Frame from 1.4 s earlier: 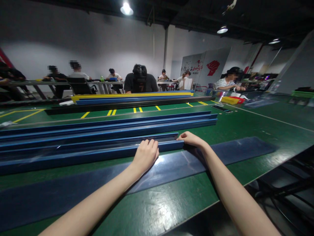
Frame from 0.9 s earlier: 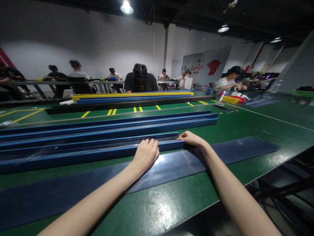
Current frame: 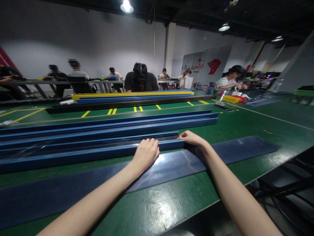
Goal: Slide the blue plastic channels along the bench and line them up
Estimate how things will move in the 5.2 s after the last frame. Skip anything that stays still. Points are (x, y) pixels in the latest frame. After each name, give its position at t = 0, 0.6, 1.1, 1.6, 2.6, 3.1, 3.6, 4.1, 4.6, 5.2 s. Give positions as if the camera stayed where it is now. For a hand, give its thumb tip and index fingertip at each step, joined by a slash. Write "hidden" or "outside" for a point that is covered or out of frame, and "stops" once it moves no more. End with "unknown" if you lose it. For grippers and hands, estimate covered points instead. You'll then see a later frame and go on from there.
left hand: (157, 147)/(156, 147) (157, 147)/(156, 147) (157, 147)/(156, 147) (157, 147)/(156, 147) (158, 147)/(156, 147) (157, 143)/(158, 142) (159, 146)/(162, 139) (158, 146)/(163, 138) (153, 143)/(160, 133) (157, 148)/(160, 139)
right hand: (178, 141)/(181, 143) (177, 141)/(182, 143) (178, 141)/(182, 142) (177, 141)/(181, 143) (177, 139)/(180, 141) (178, 132)/(180, 136) (176, 133)/(178, 137) (177, 132)/(179, 137) (178, 129)/(181, 134) (176, 134)/(179, 139)

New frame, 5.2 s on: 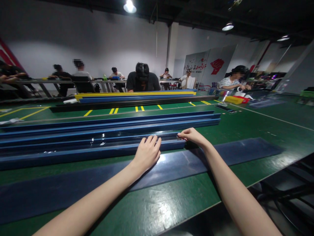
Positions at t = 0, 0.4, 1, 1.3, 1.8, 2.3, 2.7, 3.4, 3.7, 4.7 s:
left hand: (158, 148)/(161, 139) (157, 147)/(159, 142) (157, 147)/(158, 145) stops
right hand: (177, 134)/(180, 140) (178, 135)/(182, 140) (177, 138)/(183, 142) stops

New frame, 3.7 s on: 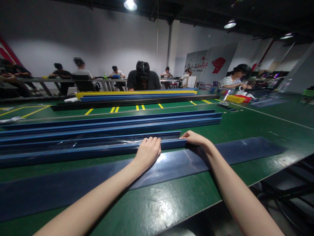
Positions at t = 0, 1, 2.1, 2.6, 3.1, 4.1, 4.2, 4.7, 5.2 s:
right hand: (179, 140)/(184, 144) (178, 139)/(183, 143) (176, 139)/(183, 143) (177, 138)/(183, 142) (180, 138)/(181, 140) (180, 138)/(181, 139) (180, 138)/(181, 139) (181, 131)/(182, 134) (171, 133)/(174, 139)

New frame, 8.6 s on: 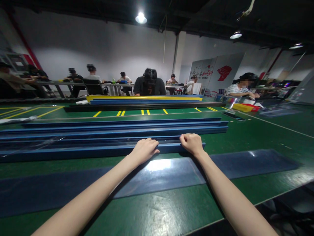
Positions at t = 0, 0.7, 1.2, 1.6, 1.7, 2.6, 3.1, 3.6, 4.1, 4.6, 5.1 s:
right hand: (182, 136)/(183, 142) (182, 136)/(183, 142) (181, 136)/(183, 142) (177, 138)/(180, 144) (173, 142)/(175, 146) (170, 148)/(172, 146) (168, 149)/(171, 146) (169, 147)/(172, 147) (182, 146)/(184, 146) (181, 146)/(184, 145) (168, 148)/(172, 146)

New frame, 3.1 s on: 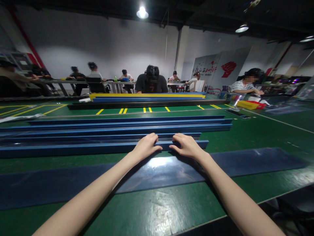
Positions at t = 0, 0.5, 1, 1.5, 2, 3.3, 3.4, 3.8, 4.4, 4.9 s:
long blue plastic channel: (108, 147) (108, 147) (112, 146) (113, 146) (113, 145) (117, 145) stops
clear plastic film strip: (108, 140) (108, 140) (112, 139) (113, 139) (113, 139) (117, 139) stops
right hand: (171, 146)/(173, 144) (172, 144)/(175, 144) (185, 143)/(187, 143) (183, 143)/(187, 143) (170, 145)/(175, 144) (182, 142)/(187, 144) (183, 142)/(187, 144) (181, 143)/(182, 144) (179, 144)/(179, 140) (180, 144)/(178, 139)

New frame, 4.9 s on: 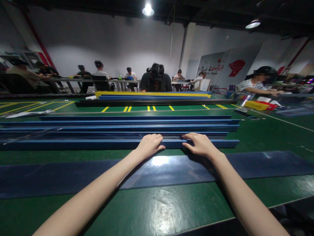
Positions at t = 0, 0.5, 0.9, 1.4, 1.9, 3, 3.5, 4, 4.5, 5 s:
right hand: (184, 143)/(183, 138) (183, 143)/(182, 138) (183, 143)/(182, 138) (183, 144)/(181, 140) (180, 146)/(177, 140) (180, 143)/(179, 139) (179, 144)/(180, 144) stops

